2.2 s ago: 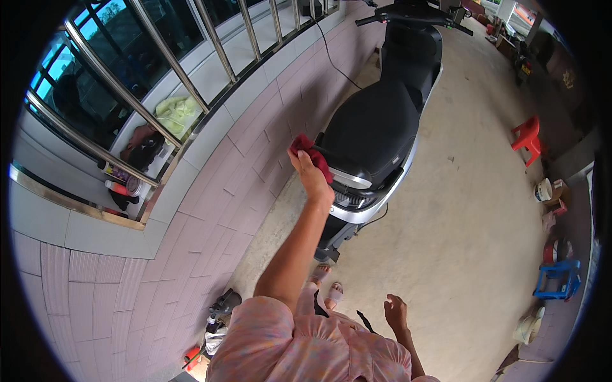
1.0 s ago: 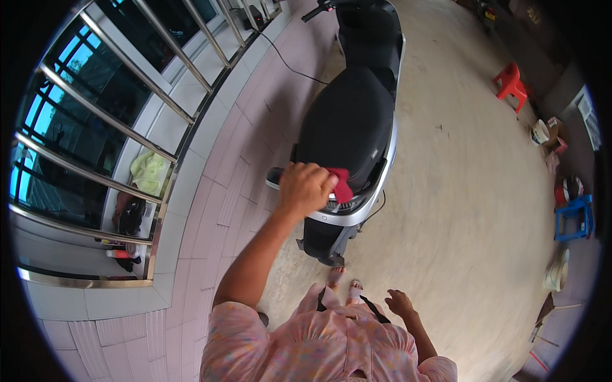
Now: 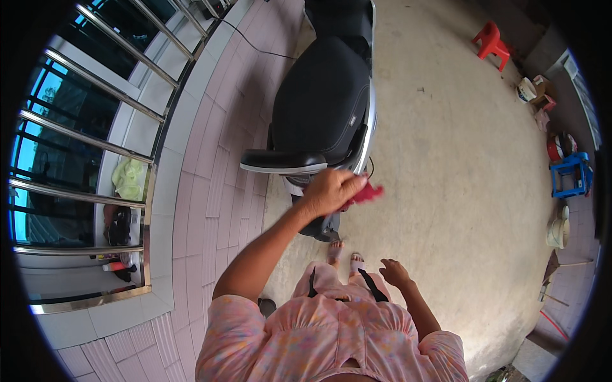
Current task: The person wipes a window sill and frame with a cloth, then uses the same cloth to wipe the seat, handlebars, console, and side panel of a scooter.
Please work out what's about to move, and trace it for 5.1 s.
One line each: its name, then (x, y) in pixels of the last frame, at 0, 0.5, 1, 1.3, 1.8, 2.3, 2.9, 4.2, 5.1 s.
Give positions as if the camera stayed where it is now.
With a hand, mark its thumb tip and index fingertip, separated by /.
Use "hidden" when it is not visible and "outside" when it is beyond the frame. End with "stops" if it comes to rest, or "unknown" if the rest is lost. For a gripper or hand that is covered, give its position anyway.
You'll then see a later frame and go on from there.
red cloth: (362, 194) (286, 202) (323, 198) (332, 203) (316, 207) (323, 223) (373, 217) (367, 86) (371, 121)
left hand: (362, 181)/(348, 190) (271, 190)/(278, 191) (314, 190)/(305, 192) (351, 197)/(344, 193) (305, 208)/(308, 200) (327, 237)/(331, 229) (365, 235)/(378, 225) (228, 169)/(219, 171) (252, 148)/(251, 162)
right hand: (382, 270)/(382, 262) (392, 291)/(394, 283) (383, 306)/(385, 301) (381, 305)/(383, 298) (384, 304)/(386, 299) (382, 295)/(382, 290) (380, 223)/(366, 214) (365, 88)/(363, 82) (370, 121)/(371, 116)

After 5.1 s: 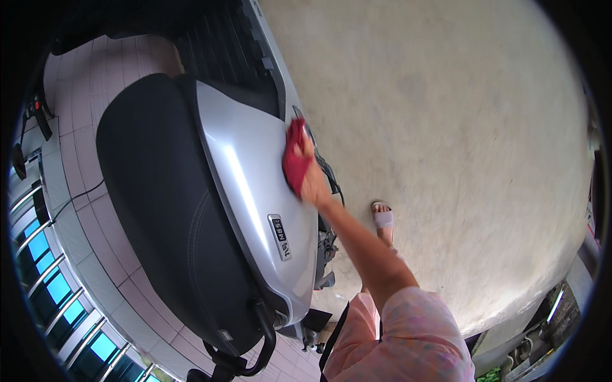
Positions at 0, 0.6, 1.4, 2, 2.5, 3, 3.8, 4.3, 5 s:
red cloth: (295, 158) (317, 252) (281, 248) (286, 253) (302, 282) (246, 319) (141, 206) (222, 323) (146, 208)
left hand: outside/(201, 379) outside outside/(196, 380) outside/(198, 381) outside/(199, 380) (201, 381)/(200, 376) (204, 380)/(204, 376) (206, 379)/(205, 374) outside/(213, 380)
right hand: (293, 161)/(292, 141) (318, 256)/(318, 236) (272, 260)/(294, 233) (280, 260)/(299, 237) (294, 281)/(304, 265) (252, 328)/(247, 309) (153, 235)/(144, 218) (241, 344)/(223, 332) (158, 222)/(145, 212)

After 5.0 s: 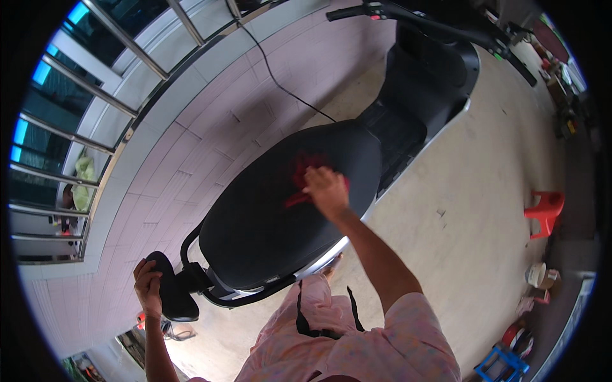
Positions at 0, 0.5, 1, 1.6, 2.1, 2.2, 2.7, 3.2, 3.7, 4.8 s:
red cloth: (312, 179) (251, 205) (235, 182) (288, 143) (237, 182) (256, 164) (350, 125) (369, 135) (343, 194) (379, 171)
left hand: (155, 281)/(160, 278) (160, 283)/(148, 263) (159, 286)/(149, 267) (158, 287)/(148, 268) stops
right hand: (305, 191)/(307, 177) (245, 231)/(244, 220) (237, 191)/(243, 184) (273, 155)/(273, 157) (237, 177)/(245, 172) (259, 160)/(265, 156) (349, 121)/(346, 123) (373, 136)/(371, 134) (329, 214)/(333, 200) (378, 169)/(383, 171)

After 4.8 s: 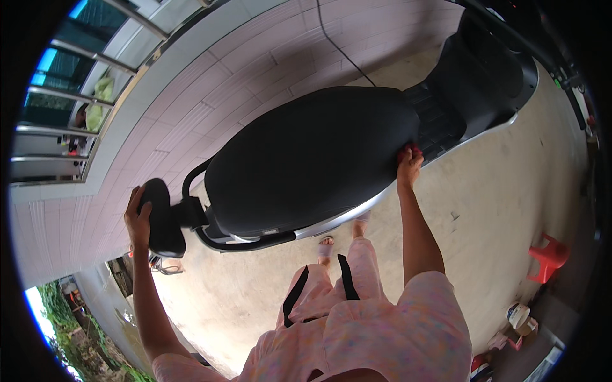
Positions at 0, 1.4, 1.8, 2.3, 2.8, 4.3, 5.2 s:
red cloth: (409, 152) (216, 223) (267, 239) (238, 209) (244, 129) (268, 199) (454, 212)
left hand: (147, 206)/(142, 187) (154, 198)/(152, 182) (154, 197)/(150, 180) (153, 201)/(148, 184) (155, 205)/(149, 188) (156, 198)/(150, 182) (437, 207)/(444, 205)
right hand: (408, 149)/(412, 152) (219, 245)/(212, 236) (277, 245)/(272, 240) (239, 204)/(233, 192) (242, 129)/(241, 125) (308, 163)/(264, 176) (445, 232)/(451, 211)

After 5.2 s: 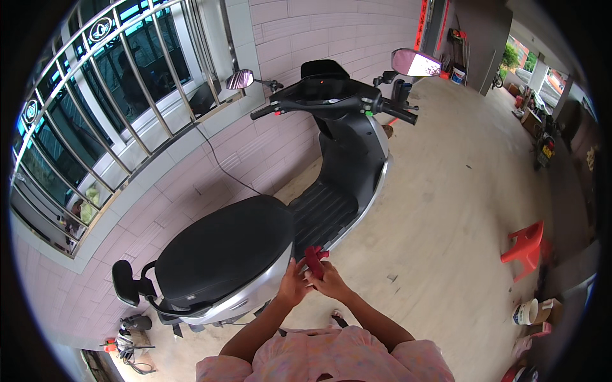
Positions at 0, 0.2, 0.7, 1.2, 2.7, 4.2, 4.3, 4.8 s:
red cloth: (314, 261) (338, 260) (317, 208) (283, 127) (275, 100) (337, 103) (335, 96) (348, 93)
left hand: (291, 260)/(309, 260) (317, 253)/(333, 252) (307, 193)/(311, 196) (274, 133)/(278, 122) (285, 106)/(283, 99) (354, 109)/(350, 101) (352, 98)/(349, 91) (364, 101)/(364, 94)
right hand: (305, 275)/(312, 262) (324, 276)/(328, 255) (404, 193)/(401, 189) (436, 126)/(432, 126) (423, 121)/(419, 131) (422, 121)/(418, 131) (420, 121)/(415, 130) (414, 119)/(410, 128)

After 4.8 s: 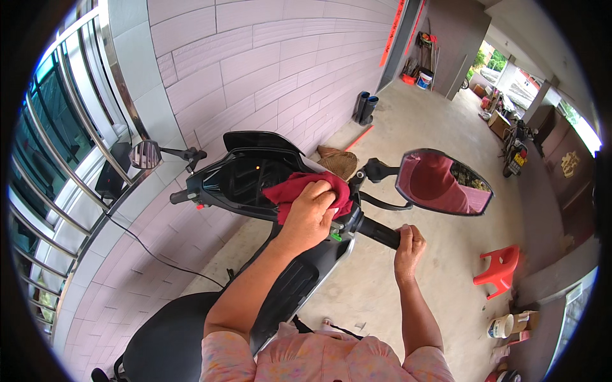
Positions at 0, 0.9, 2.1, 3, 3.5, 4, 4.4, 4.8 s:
red cloth: (306, 194) (300, 230) (381, 230) (230, 203) (234, 164) (279, 154) (239, 155) (265, 154)
left hand: (334, 209)/(334, 198) (318, 237)/(316, 235) (401, 256)/(406, 246) (180, 190)/(199, 165) (208, 140)/(211, 140) (262, 137)/(268, 134) (211, 138)/(214, 130) (242, 133)/(250, 128)
right hand: (408, 225)/(399, 235) (406, 223)/(396, 234) (442, 221)/(414, 207) (406, 226)/(411, 213) (391, 226)/(392, 221) (395, 228)/(392, 226) stops

